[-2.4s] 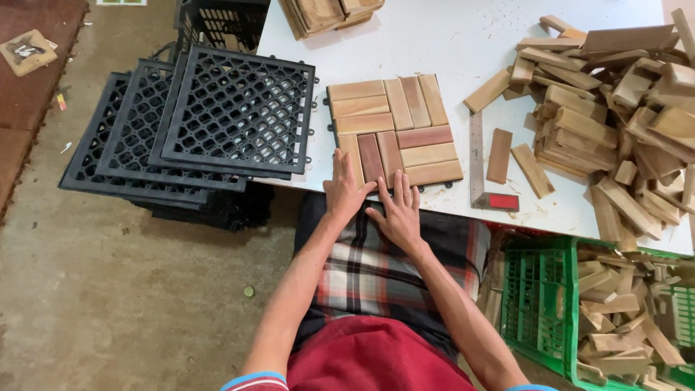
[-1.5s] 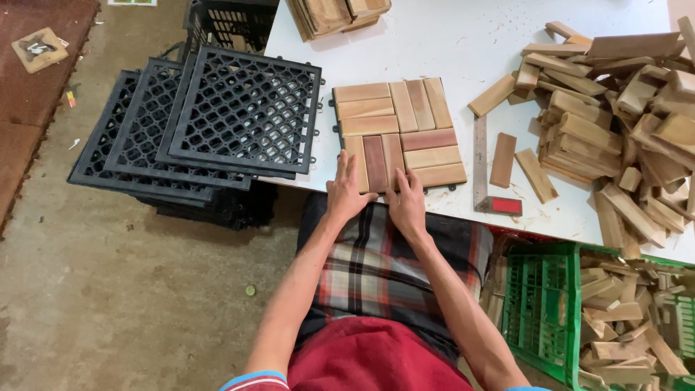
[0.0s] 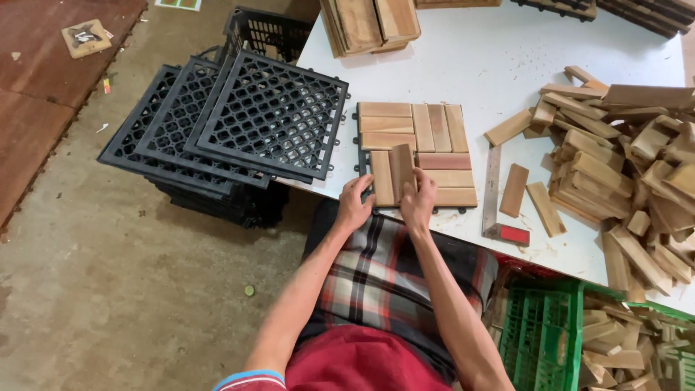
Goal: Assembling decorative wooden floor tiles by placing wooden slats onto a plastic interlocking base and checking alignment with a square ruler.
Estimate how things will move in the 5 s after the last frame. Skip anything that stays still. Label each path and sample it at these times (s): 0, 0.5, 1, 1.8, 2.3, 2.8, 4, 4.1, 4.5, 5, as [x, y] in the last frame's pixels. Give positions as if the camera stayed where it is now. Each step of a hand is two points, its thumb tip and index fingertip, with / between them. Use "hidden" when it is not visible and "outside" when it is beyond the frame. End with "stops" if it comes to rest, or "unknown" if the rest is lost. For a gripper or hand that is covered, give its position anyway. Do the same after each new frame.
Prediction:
wooden slat tile on plastic base: [414, 155] [414, 155] [414, 155] [417, 151] [417, 151] [417, 152] [415, 150] [408, 150] [400, 156] [415, 164]
pinkish-brown wooden slat: [403, 171] [370, 173] [373, 173] [374, 172] [374, 173] [374, 166] [407, 115] stops
pale wooden slat: [381, 177] [390, 168] [392, 168] [397, 154] stops
dark red wooden slat: hidden [409, 168] [411, 165] [418, 163] [417, 162] [431, 126] stops
left hand: [374, 195]/[371, 175] [371, 189]/[361, 175] [382, 204]/[364, 175] [379, 204]/[365, 190] [378, 204]/[364, 195] [377, 186]/[372, 178] [431, 209]/[421, 177] [419, 192]/[406, 177] [405, 185]/[391, 167] [399, 184]/[404, 165]
right hand: [409, 185]/[416, 169] [375, 199]/[383, 181] [386, 195]/[400, 178] [383, 206]/[399, 185] [380, 211]/[389, 188] [376, 194]/[386, 172] [444, 216]/[461, 207] [423, 228]/[439, 218] [449, 176]/[466, 167] [459, 225]/[473, 219]

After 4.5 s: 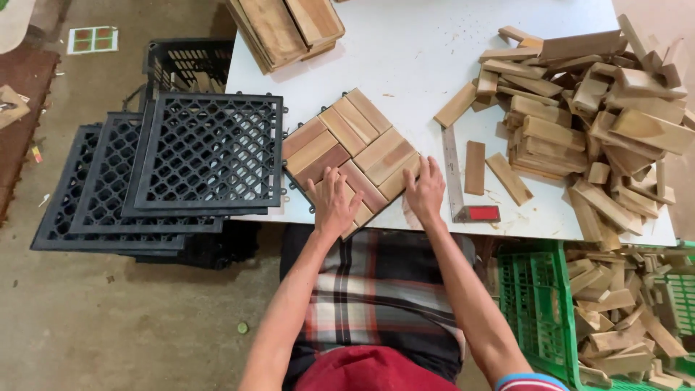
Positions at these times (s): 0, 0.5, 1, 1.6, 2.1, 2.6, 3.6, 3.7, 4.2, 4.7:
wooden slat tile on plastic base: [352, 162] [370, 167] [370, 169] [369, 168] [370, 169] [371, 171] [366, 174] stops
metal square ruler with red handle: [454, 187] [454, 187] [454, 187] [454, 187] [454, 187] [454, 187] [456, 185] [456, 184] [397, 183] [379, 192]
left hand: [362, 193]/[344, 177] [357, 192]/[358, 170] [368, 194]/[372, 175] [367, 192]/[370, 176] [361, 185]/[369, 175] [362, 187]/[371, 177] [378, 198]/[360, 179] [377, 198]/[357, 182] [374, 200]/[360, 189] [377, 203]/[363, 189]
right hand: [405, 171]/[421, 157] [426, 218]/[439, 208] [369, 194]/[381, 171] [372, 189]/[389, 170] [363, 212]/[384, 185] [363, 221]/[387, 191] [460, 210]/[506, 214] [465, 208]/[509, 207] [438, 210]/[444, 200] [408, 218]/[410, 210]

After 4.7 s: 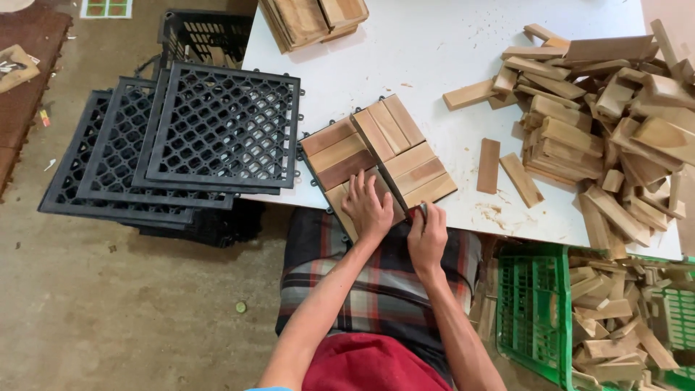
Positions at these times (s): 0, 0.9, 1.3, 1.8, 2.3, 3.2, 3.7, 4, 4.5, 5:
metal square ruler with red handle: [391, 182] [387, 181] [385, 181] [384, 182] [388, 180] [411, 159] stops
left hand: [387, 194]/[374, 178] [374, 188]/[361, 167] [374, 188]/[361, 168] [359, 157]/[348, 134] [358, 159]/[340, 138] [334, 153]/[332, 152] [335, 149]/[331, 151] [333, 148]/[328, 156] stops
right hand: [418, 211]/[421, 202] [398, 205]/[401, 201] [400, 205]/[403, 202] [397, 207]/[400, 204] [400, 206]/[402, 203] [436, 164]/[449, 156] [440, 161]/[448, 155] [439, 163]/[445, 157] stops

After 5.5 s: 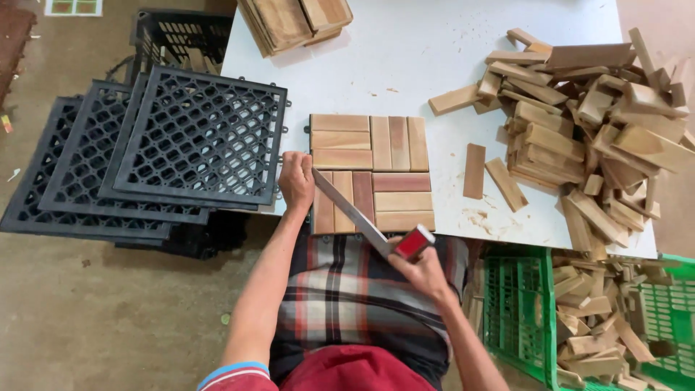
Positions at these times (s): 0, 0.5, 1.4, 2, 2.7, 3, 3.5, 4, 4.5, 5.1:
metal square ruler with red handle: [366, 225] [380, 195] [374, 193] [375, 193] [375, 190] [377, 190] [412, 177] [475, 169] [485, 169] [485, 169]
left hand: [308, 156]/[306, 164] [369, 156]/[367, 142] [364, 160]/[363, 147] [363, 158]/[366, 152] [361, 158]/[367, 152] [362, 158]/[367, 151] [364, 157]/[365, 152] [376, 168]/[368, 147] [373, 165]/[371, 160] [373, 172]/[372, 159]
right hand: [386, 260]/[390, 247] [379, 240]/[384, 228] [374, 231]/[377, 211] [377, 234]/[379, 213] [378, 232]/[380, 213] [378, 231]/[382, 212] [408, 222]/[416, 202] [476, 209]/[474, 189] [427, 177]/[429, 166] [393, 194]/[404, 169]

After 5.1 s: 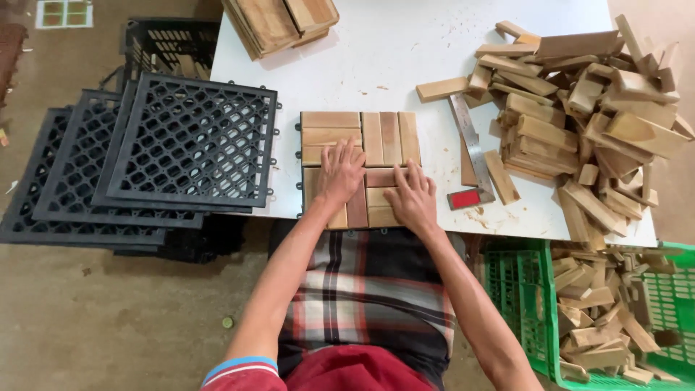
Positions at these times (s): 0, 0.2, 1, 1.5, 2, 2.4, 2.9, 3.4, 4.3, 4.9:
left hand: [365, 170]/[363, 156] [368, 199]/[361, 173] [368, 208]/[356, 180] [366, 212]/[348, 173] [363, 209]/[347, 176] [363, 204]/[349, 174] [361, 199]/[346, 178] [293, 254]/[283, 246] [313, 242]/[313, 238] [337, 226]/[307, 202]
right hand: [385, 191]/[395, 166] [366, 208]/[374, 178] [370, 201]/[385, 176] [372, 199]/[385, 177] [367, 199]/[382, 175] [369, 195]/[380, 173] [370, 195]/[382, 173] [438, 246]/[446, 244] [444, 257]/[447, 256] [398, 230]/[429, 203]

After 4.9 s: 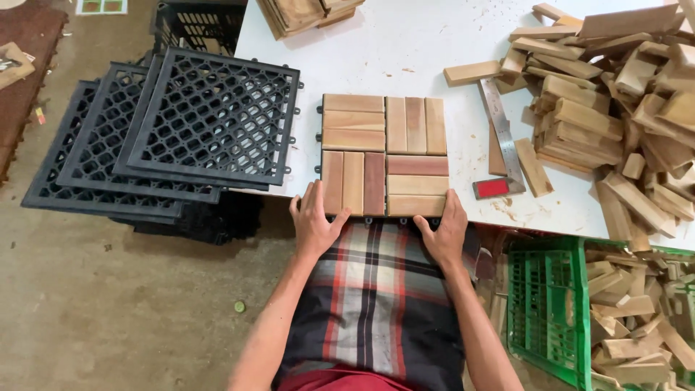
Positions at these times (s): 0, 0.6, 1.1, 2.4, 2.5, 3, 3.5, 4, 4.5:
wooden slat tile on plastic base: [386, 153] [391, 144] [390, 124] [383, 112] stops
left hand: [351, 209]/[321, 183] [350, 206]/[323, 167] [350, 183]/[324, 144] [359, 167]/[327, 131] [365, 172]/[332, 128] [367, 187]/[343, 135] [354, 173]/[338, 135] [361, 174]/[338, 135] [359, 174]/[325, 140]
right hand: [415, 218]/[450, 190] [417, 211]/[454, 184] [417, 189]/[455, 158] [439, 129]/[463, 113] [436, 146]/[465, 129] [449, 154]/[465, 146] [429, 163]/[452, 146] [404, 168]/[430, 144] [452, 120]/[465, 106]

